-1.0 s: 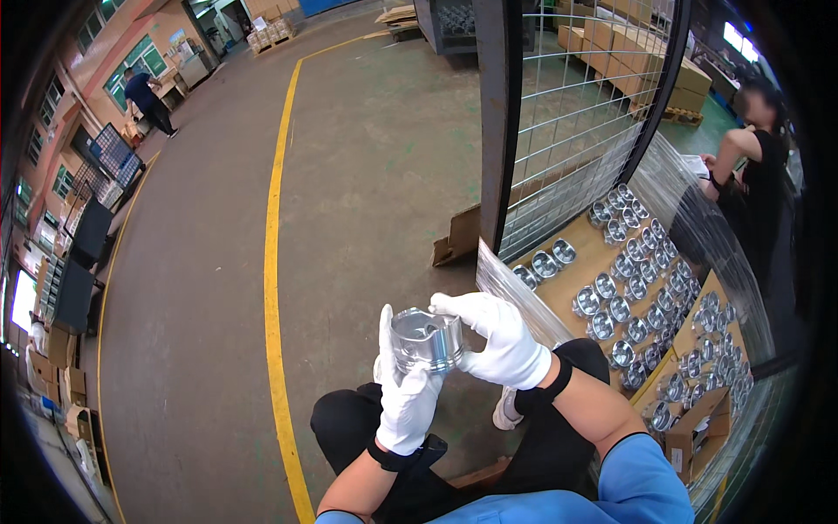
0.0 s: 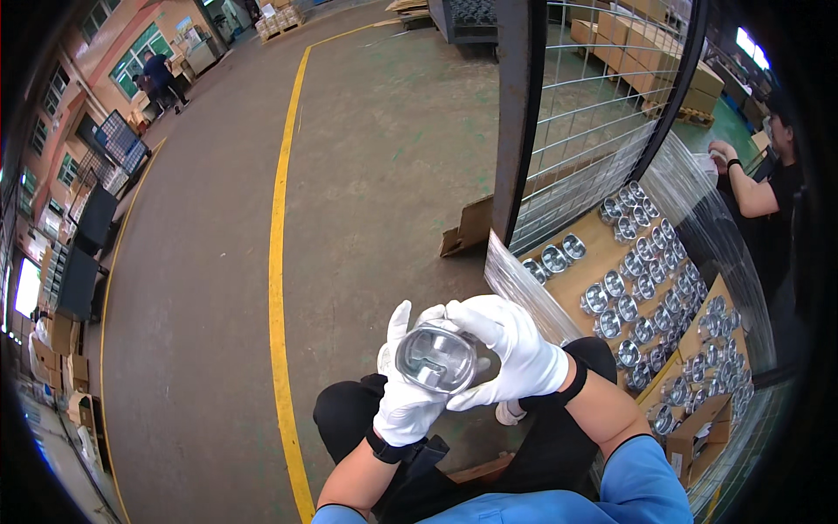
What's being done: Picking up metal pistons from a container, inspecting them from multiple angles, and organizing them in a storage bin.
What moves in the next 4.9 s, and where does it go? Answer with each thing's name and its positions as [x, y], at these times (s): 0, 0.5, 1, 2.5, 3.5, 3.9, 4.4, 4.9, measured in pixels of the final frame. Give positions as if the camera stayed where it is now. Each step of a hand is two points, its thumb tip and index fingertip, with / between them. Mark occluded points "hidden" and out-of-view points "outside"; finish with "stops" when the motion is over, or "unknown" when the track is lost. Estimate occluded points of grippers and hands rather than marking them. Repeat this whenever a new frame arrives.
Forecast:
shiny metal piston: [436, 359] [443, 350] [448, 345] [529, 364] [521, 400] [551, 394] [558, 399] [570, 395]
flat metal file: hidden hidden hidden hidden [542, 376] [656, 377] [709, 470] hidden
left hand: [447, 387]/[409, 307] [450, 388]/[409, 304] [445, 389]/[424, 306] [513, 332]/[553, 345] [502, 364]/[540, 352] [528, 356]/[573, 362] [513, 327]/[568, 357] [538, 342]/[585, 368]
right hand: [455, 397]/[443, 313] [451, 388]/[445, 302] [446, 381]/[452, 291] [728, 446]/[720, 453] [572, 417]/[570, 384] [646, 404]/[660, 361] [693, 486]/[709, 466] [717, 442]/[732, 424]

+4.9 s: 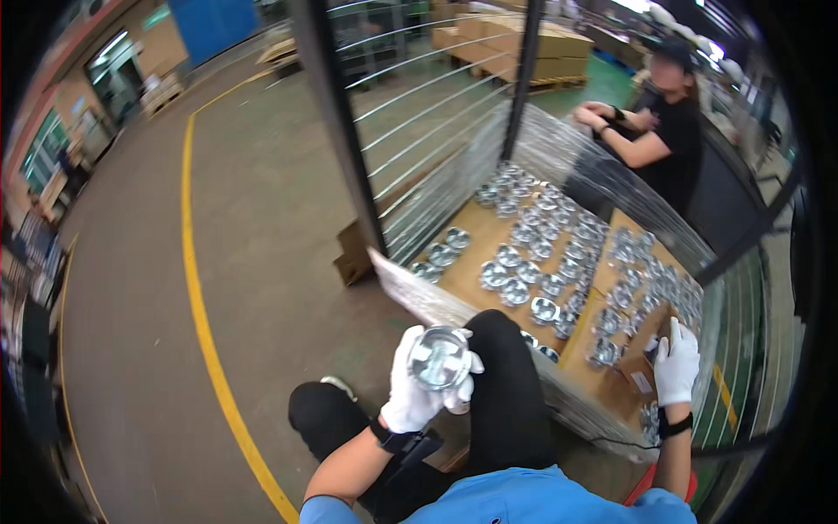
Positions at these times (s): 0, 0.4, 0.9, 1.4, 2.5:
shiny metal piston: [439, 359] [427, 387] [486, 205] [458, 216] [458, 220]
left hand: [411, 330]/[464, 336] [408, 384]/[411, 358] [396, 355]/[395, 335] [377, 351]/[393, 351] [349, 350]/[356, 352]
right hand: [664, 340]/[671, 318] [445, 412]/[441, 365] [478, 226]/[478, 226] [457, 231]/[468, 227] [476, 268]/[478, 269]

